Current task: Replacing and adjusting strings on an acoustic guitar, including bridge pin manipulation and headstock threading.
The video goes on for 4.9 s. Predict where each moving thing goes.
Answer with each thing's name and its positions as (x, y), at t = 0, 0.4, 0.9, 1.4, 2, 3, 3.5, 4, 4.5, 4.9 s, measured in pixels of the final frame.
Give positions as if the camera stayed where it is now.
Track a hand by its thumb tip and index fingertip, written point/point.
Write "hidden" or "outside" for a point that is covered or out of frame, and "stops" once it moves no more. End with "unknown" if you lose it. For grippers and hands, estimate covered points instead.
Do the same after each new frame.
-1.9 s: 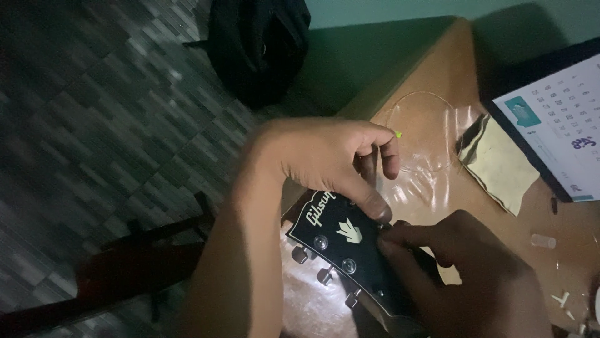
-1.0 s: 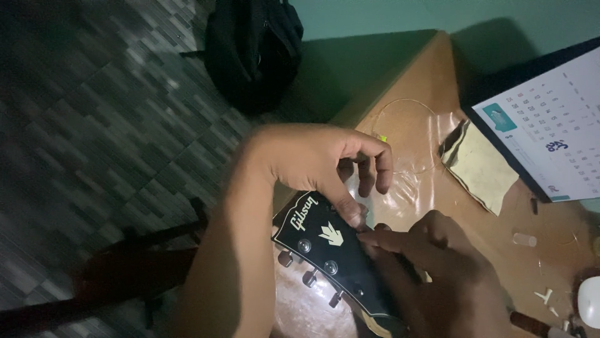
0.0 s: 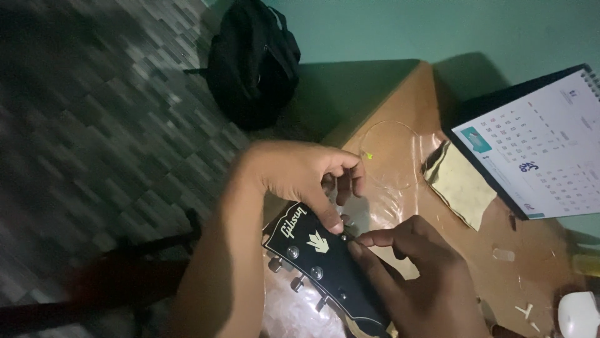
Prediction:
thin metal guitar string: (351, 239) (350, 238) (349, 240) (350, 238) (347, 235) (347, 240) (345, 237) (374, 255) (386, 226) (384, 218)
left hand: (336, 234)/(358, 199) (335, 233)/(355, 197) (336, 227)/(345, 188) (338, 229)/(340, 184) (335, 226)/(337, 187) (339, 215)/(341, 180) (337, 208)/(343, 179) (345, 221)/(346, 183) (378, 231)/(382, 212) (377, 214)/(379, 207)
right hand: (358, 257)/(355, 239) (357, 254)/(347, 231) (361, 255)/(350, 241) (356, 256)/(351, 241) (347, 243)/(354, 262) (350, 263)/(350, 248) (345, 258)/(348, 253) (391, 264)/(382, 259) (386, 247)/(387, 238) (384, 240)/(386, 230)

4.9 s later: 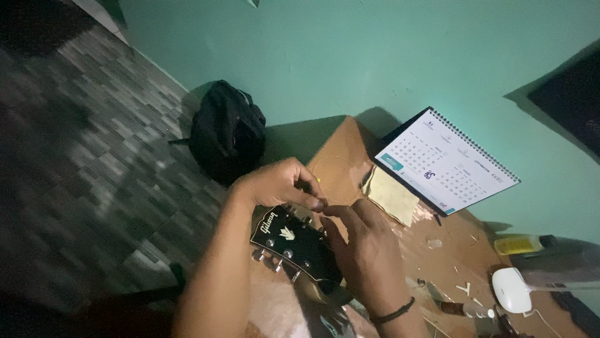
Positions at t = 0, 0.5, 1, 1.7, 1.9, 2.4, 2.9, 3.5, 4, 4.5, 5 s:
thin metal guitar string: (325, 208) (326, 206) (323, 209) (322, 222) (327, 216) (326, 210) (331, 199) (326, 207) (315, 233) (319, 249) (321, 247)
left hand: (321, 208)/(324, 206) (323, 207)/(328, 206) (318, 209)/(323, 208) (317, 214)/(312, 219) (322, 213)/(323, 215) (323, 207)/(326, 203) (326, 199)/(327, 194) (324, 201)/(325, 207) (319, 164)/(292, 168) (322, 168)/(292, 168) (323, 168)/(291, 167)
right hand: (326, 220)/(325, 213) (328, 214)/(328, 211) (328, 220)/(326, 213) (337, 237)/(331, 228) (337, 226)/(331, 219) (330, 213)/(331, 214) (334, 203)/(345, 218) (332, 209)/(333, 207) (319, 241)/(317, 240) (325, 260)/(324, 253) (324, 255)/(318, 254)

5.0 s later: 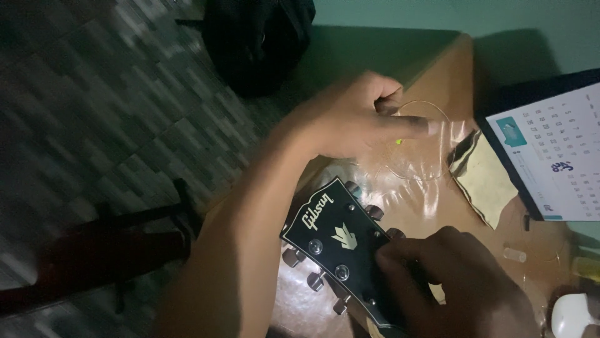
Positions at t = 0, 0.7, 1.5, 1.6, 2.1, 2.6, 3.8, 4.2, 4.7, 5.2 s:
thin metal guitar string: (381, 246) (379, 247) (381, 238) (380, 238) (377, 230) (380, 234) (407, 251) (406, 265) (401, 269) (397, 267)
left hand: (431, 129)/(373, 114) (436, 132)/(375, 114) (436, 136)/(376, 121) (435, 137)/(375, 120) (382, 217)/(371, 216) (378, 230)/(381, 223) (393, 220)/(388, 219) (393, 222)/(385, 218) (387, 225)/(386, 220) (385, 222)/(385, 216)
right hand: (384, 261)/(373, 251) (383, 226)/(375, 219) (384, 251)/(383, 244) (384, 251)/(385, 244) (377, 247)/(385, 248) (375, 265)/(392, 241) (414, 287)/(415, 270) outside (450, 333)/(456, 329) (436, 335)/(445, 332)

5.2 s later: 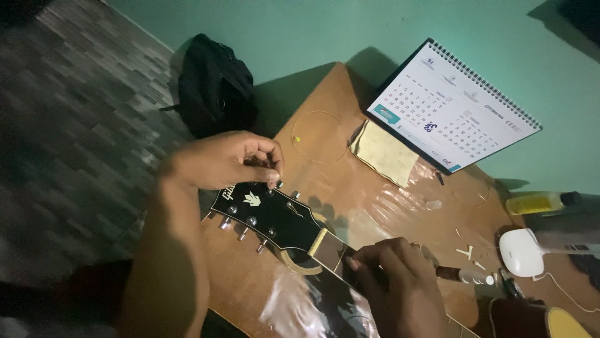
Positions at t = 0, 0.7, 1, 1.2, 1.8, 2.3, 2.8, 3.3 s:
chrome tuning peg: (279, 184) (279, 184) (283, 185) (281, 184) (281, 183) (294, 187) stops
left hand: (278, 183)/(279, 181) (272, 175)/(271, 177) (271, 173)/(269, 179) (270, 172)/(268, 179) (268, 172)/(267, 180) (266, 173)/(268, 179) (265, 172)/(262, 179) (265, 173)/(264, 178)
right hand: (351, 265)/(359, 262) (300, 181)/(295, 182) (283, 186)/(273, 181) (279, 186)/(270, 185) (277, 184)/(273, 190) (303, 195)/(291, 188) (291, 193)/(292, 190) (297, 197)/(300, 195)

